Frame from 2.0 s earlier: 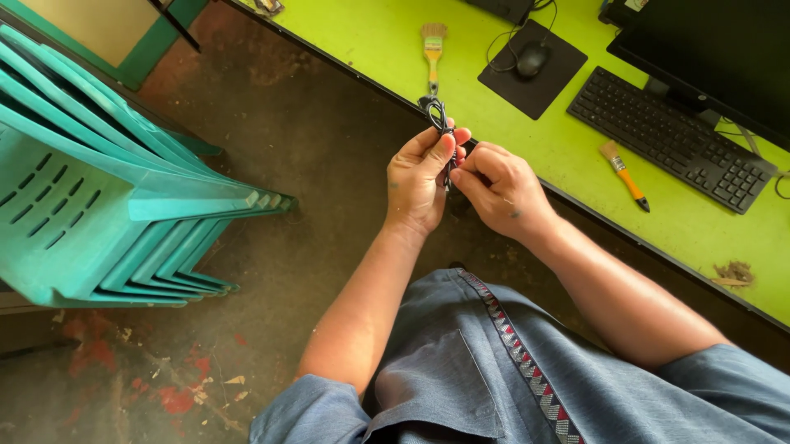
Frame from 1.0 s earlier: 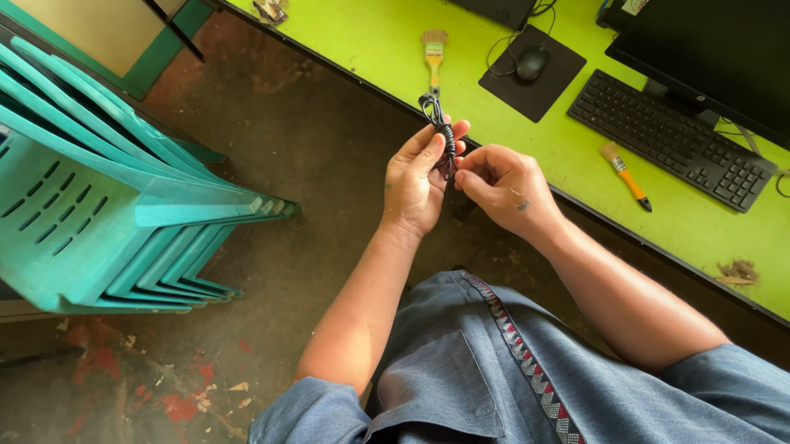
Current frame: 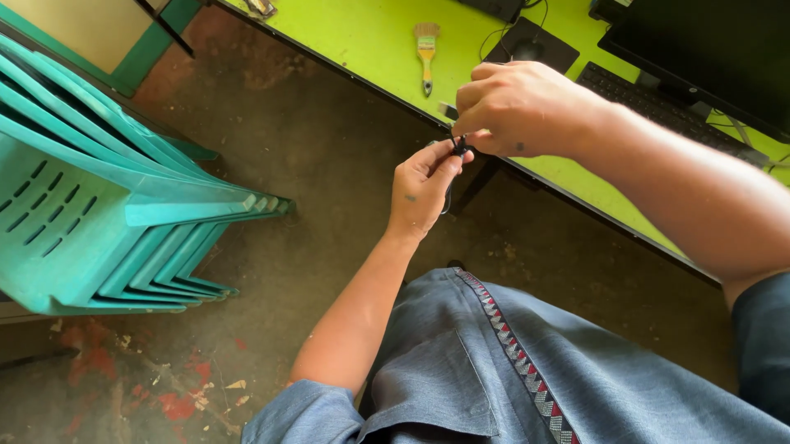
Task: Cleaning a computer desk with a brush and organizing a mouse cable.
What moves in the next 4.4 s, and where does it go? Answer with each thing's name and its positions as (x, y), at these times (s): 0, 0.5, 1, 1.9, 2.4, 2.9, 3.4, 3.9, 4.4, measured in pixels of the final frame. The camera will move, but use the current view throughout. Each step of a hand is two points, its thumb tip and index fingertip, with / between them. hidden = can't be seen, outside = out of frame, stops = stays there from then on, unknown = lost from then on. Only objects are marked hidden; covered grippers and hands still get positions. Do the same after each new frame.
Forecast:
dark wired mouse with bundled cable: (458, 147) (455, 150) (460, 160) (481, 170) (448, 139) (461, 144) (471, 158) (454, 138) (462, 133)
left hand: (456, 160)/(463, 143) (454, 152)/(459, 134) (461, 160)/(467, 148) (453, 147)/(461, 134) (446, 142)/(453, 131) (454, 143)/(466, 130) (456, 142)/(473, 133) (448, 131)/(466, 120) (458, 133)/(473, 122)
right hand: (477, 144)/(470, 139) (468, 126)/(472, 120) (477, 145)/(475, 139) (464, 119)/(464, 113) (477, 145)/(485, 141) (482, 133)/(480, 125) (486, 118)/(488, 113) (478, 156)/(484, 155) (469, 167)/(472, 167)

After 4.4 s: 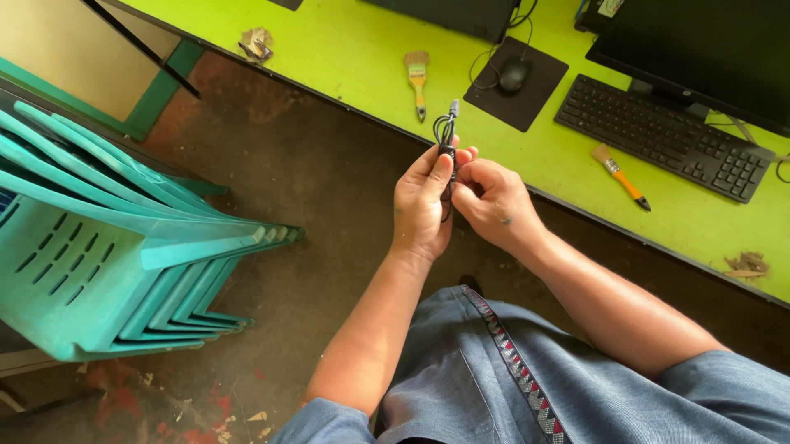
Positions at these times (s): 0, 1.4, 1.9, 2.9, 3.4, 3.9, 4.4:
dark wired mouse with bundled cable: (447, 155) (429, 157) (441, 148) (541, 158) (582, 161) (619, 166) (573, 233)
left hand: (442, 156)/(457, 144) (422, 147)/(432, 135) (434, 142)/(441, 125) (515, 235)/(522, 232) (483, 192)/(488, 196) (509, 134)/(528, 172) (538, 169)/(540, 168)
right hand: (457, 187)/(460, 187) (444, 203)/(446, 198) (450, 188)/(450, 183) (550, 166)/(523, 163) (608, 159)/(599, 134) (641, 168)/(627, 147) (570, 231)/(546, 211)

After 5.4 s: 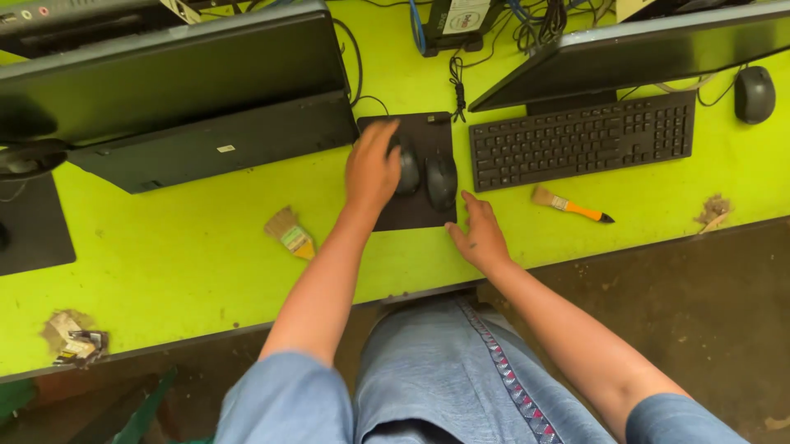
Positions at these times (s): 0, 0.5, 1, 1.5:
dark wired mouse with bundled cable: (441, 180) (431, 192) (433, 215) (433, 215)
left hand: (395, 151)/(395, 123) (338, 266)/(330, 245) (310, 272)/(292, 272) (320, 255)/(314, 258)
right hand: (449, 225)/(466, 189) (435, 215)/(447, 172) (443, 187)/(451, 188) (456, 256)/(456, 251)

